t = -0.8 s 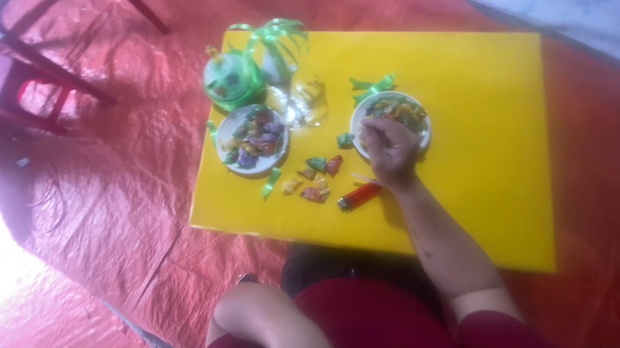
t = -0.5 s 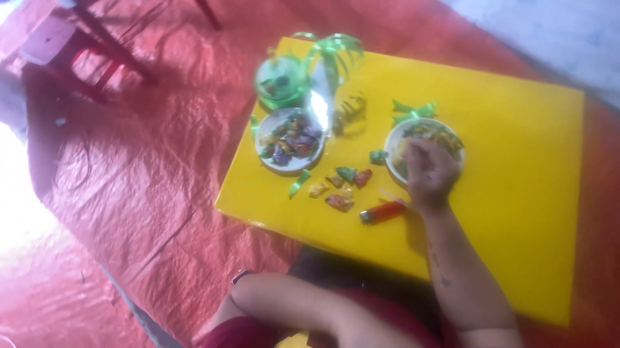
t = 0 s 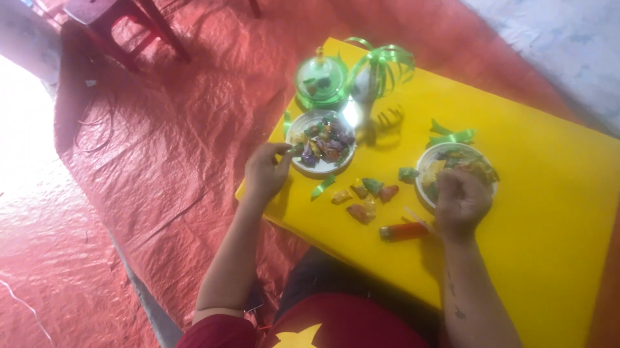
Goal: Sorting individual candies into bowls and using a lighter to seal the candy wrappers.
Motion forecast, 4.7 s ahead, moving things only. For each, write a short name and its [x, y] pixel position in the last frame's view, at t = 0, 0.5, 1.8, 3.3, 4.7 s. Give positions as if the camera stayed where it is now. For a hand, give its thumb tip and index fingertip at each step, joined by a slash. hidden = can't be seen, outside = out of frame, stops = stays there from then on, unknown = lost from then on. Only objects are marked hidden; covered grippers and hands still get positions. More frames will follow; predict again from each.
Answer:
purple wrapped candy: [309, 157] [309, 157] [309, 157] [305, 154] [424, 159]
left hand: [292, 155]/[290, 146] [296, 158]/[294, 143] [416, 142]/[411, 156] [311, 149]/[307, 143] [422, 163]/[430, 149]
right hand: [447, 170]/[444, 180] [443, 173]/[440, 185] [419, 174]/[434, 163] [413, 179]/[416, 165] [424, 167]/[435, 157]

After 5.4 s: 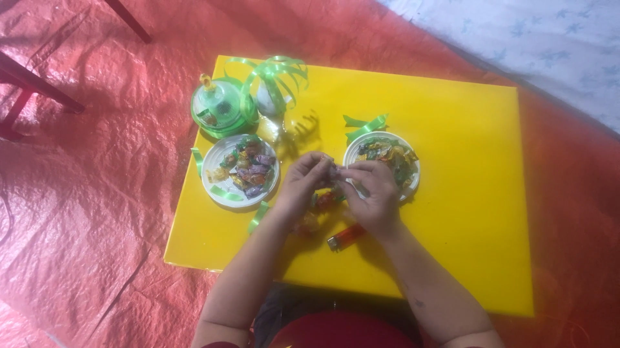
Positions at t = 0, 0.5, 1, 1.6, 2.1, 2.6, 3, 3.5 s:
left hand: [327, 162]/[333, 162] [338, 172]/[339, 159] [338, 169]/[344, 166] [344, 174]/[345, 167] [340, 172]/[341, 173] [337, 174]/[340, 184] stops

